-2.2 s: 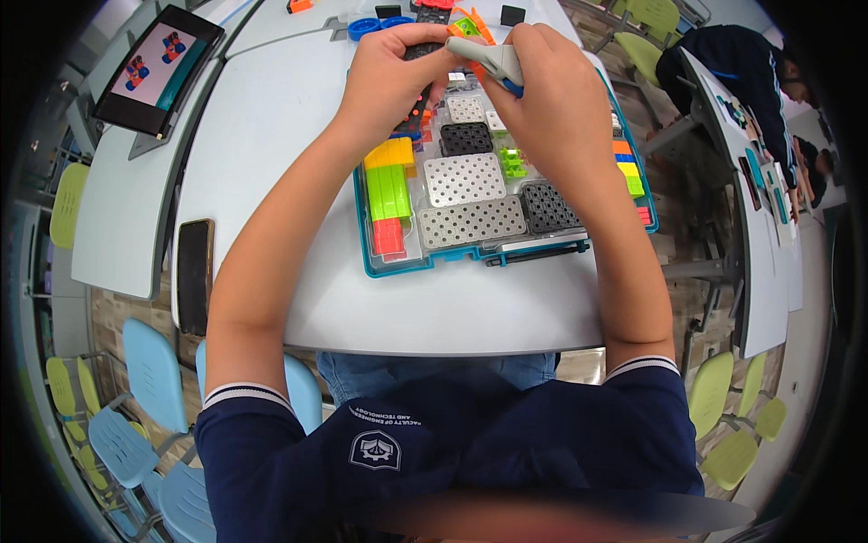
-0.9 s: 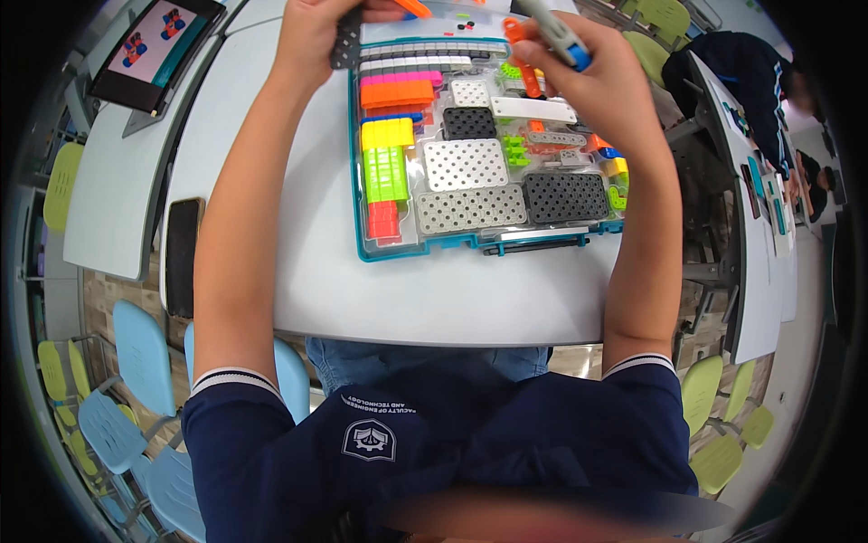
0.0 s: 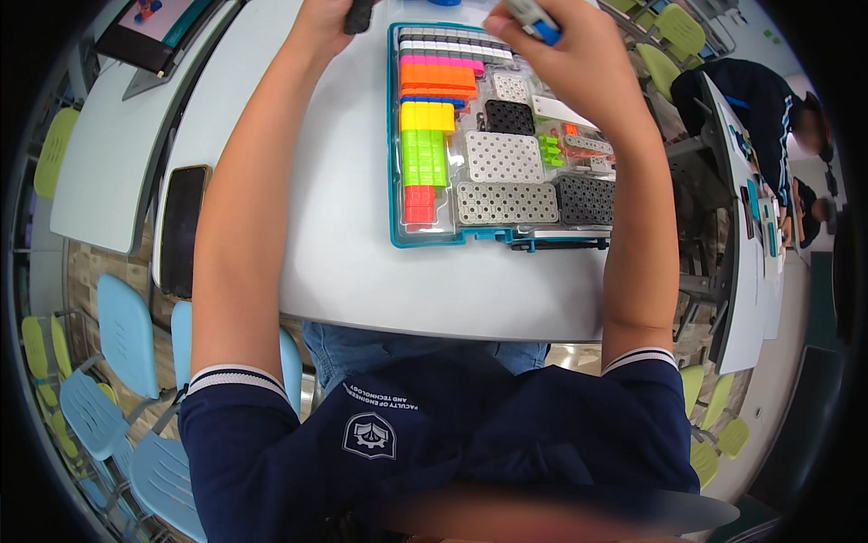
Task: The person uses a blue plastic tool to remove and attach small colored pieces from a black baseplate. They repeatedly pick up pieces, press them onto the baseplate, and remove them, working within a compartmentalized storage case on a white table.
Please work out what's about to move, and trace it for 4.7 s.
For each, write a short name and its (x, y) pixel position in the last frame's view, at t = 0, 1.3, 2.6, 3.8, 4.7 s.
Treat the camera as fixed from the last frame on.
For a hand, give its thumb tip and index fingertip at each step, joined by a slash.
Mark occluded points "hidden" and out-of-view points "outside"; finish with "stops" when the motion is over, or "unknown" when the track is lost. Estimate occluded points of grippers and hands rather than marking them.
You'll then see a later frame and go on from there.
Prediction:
blue and grey plastic pliers: (533, 18) (599, 48) (595, 55) (565, 95) (562, 93)
long black perforated plate: (359, 15) (468, 78) (464, 84) (390, 34) (394, 42)
left hand: outside (544, 55)/(528, 71) (541, 58)/(527, 72) outside/(422, 5) outside/(429, 12)
right hand: (492, 17)/(516, 21) (559, 39)/(563, 50) (547, 48)/(549, 55) (555, 124)/(558, 94) (557, 120)/(566, 113)

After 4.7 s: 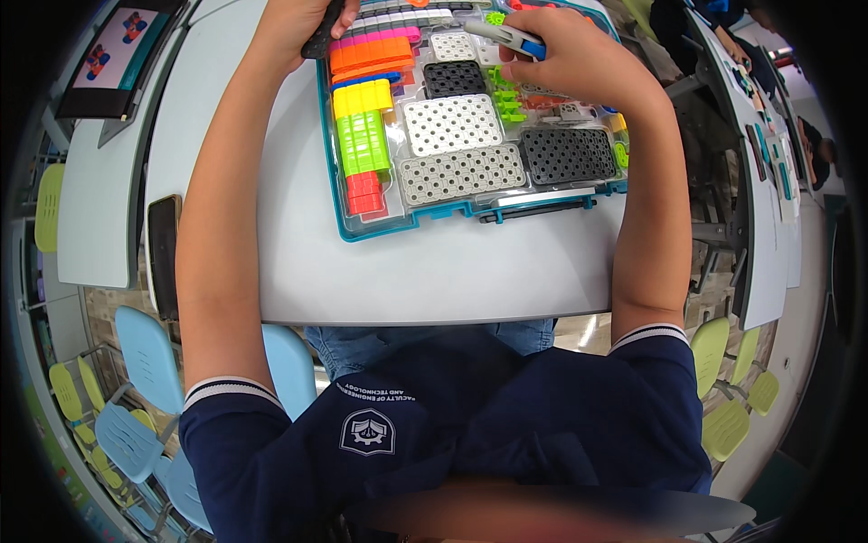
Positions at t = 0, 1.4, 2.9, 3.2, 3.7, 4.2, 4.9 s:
blue and grey plastic pliers: (514, 39) (535, 20) (517, 41) (510, 37) (514, 38) (510, 49) (506, 53)
long black perforated plate: (323, 30) (325, 31) (319, 34) (330, 29) (342, 20) (356, 21) (357, 22)
left hand: outside outside (347, 64)/(332, 59) (344, 76)/(334, 61) (383, 50)/(360, 48) (395, 51)/(373, 52) (401, 52)/(382, 54)
right hand: (514, 70)/(525, 60) (511, 50)/(510, 42) (512, 69)/(521, 57) (503, 68)/(512, 52) (508, 75)/(517, 53) (504, 72)/(519, 61) (501, 72)/(509, 55)

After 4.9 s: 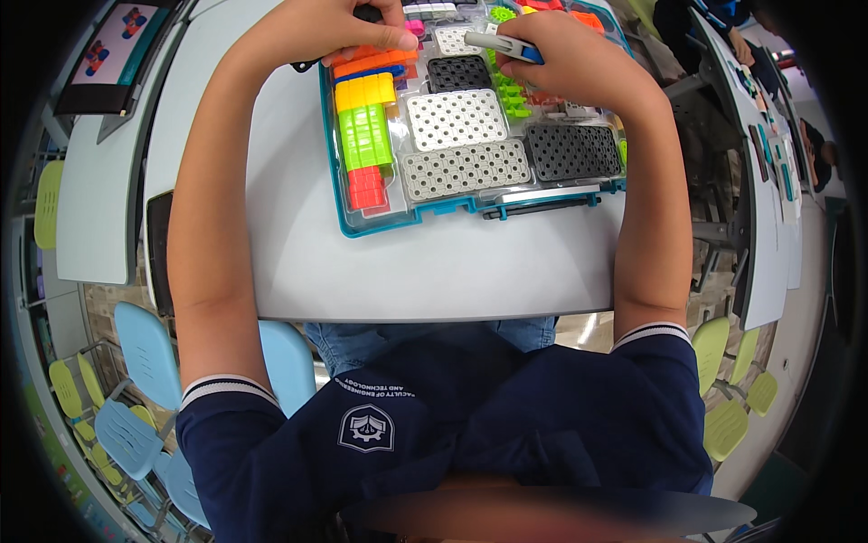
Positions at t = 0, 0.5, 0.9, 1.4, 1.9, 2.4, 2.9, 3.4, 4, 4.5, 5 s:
blue and grey plastic pliers: (511, 48) (512, 31) outside outside outside outside outside outside outside outside outside
long black perforated plate: (361, 15) (402, 10) (432, 8) (436, 22) outside outside (454, 19) (447, 26) (436, 19) outside outside
left hand: (405, 46)/(385, 47) (434, 11)/(447, 28) outside outside outside outside outside/(492, 19) outside/(501, 14) outside outside outside
right hand: (506, 67)/(514, 50) (496, 54)/(504, 24) outside (531, 29)/outside outside outside outside outside outside outside outside

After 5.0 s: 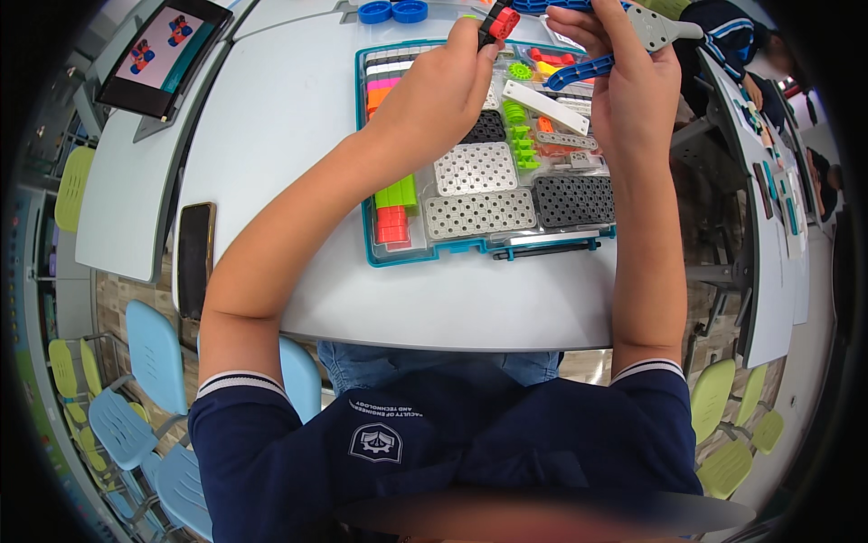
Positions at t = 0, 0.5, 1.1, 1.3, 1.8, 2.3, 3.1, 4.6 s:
blue and grey plastic pliers: (635, 33) (626, 31) (616, 32) (580, 51) (564, 48) (551, 41) (559, 38) outside
long black perforated plate: (486, 30) (500, 42) (484, 37) (481, 34) (444, 21) (466, 34) (351, 40) (412, 84)
red plastic block: (503, 23) (520, 44) (512, 36) (507, 35) (510, 48) hidden hidden hidden
left hand: (492, 56)/(482, 50) (498, 72)/(491, 64) (494, 58)/(492, 67) (484, 55)/(478, 57) (461, 32)/(453, 31) (484, 49)/(474, 44) outside/(378, 7) (447, 53)/(442, 63)
right hand: outside (599, 0)/(582, 5) outside/(597, 7) (537, 21)/(535, 37) (514, 42)/(512, 49) (510, 35)/(512, 37) (526, 42)/(529, 45) outside

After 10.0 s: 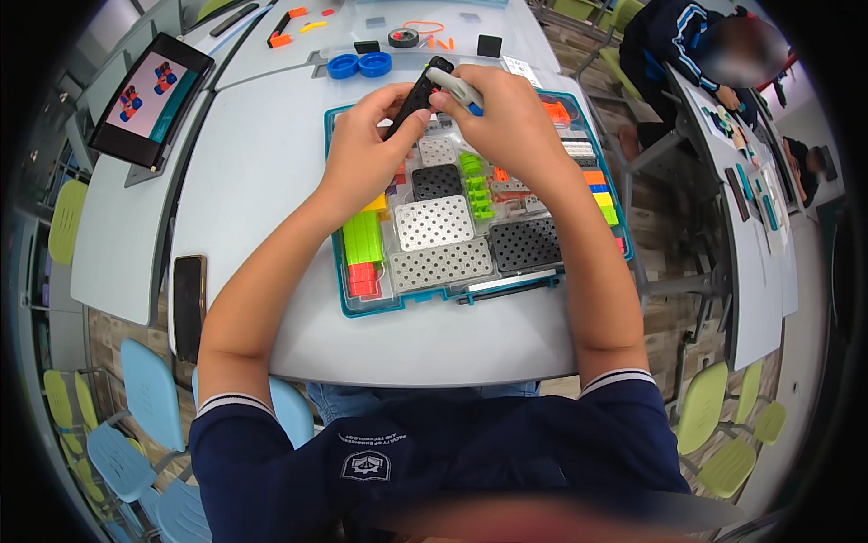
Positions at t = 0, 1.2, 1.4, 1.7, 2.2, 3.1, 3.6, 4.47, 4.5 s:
blue and grey plastic pliers: (461, 92) (464, 67) (451, 72) (460, 55) (501, 84) (495, 90) (496, 97) (499, 112) (499, 111)
long black perforated plate: (416, 100) (360, 68) (365, 70) (366, 70) (384, 98) (385, 90) (387, 95) (380, 100) (380, 100)
left hand: (428, 116)/(425, 93) (366, 76)/(361, 59) (376, 79)/(370, 63) (385, 77)/(385, 68) (441, 95)/(441, 98) (434, 104)/(426, 99) (434, 103)/(427, 98) (443, 115)/(435, 101) (444, 115)/(435, 99)
right hand: (434, 97)/(452, 90) (453, 73)/(460, 65) (452, 80)/(445, 68) (439, 77)/(437, 56) (448, 102)/(446, 85) (437, 99)/(444, 94) (436, 99)/(448, 92) (447, 94)/(455, 96) (448, 93)/(455, 96)

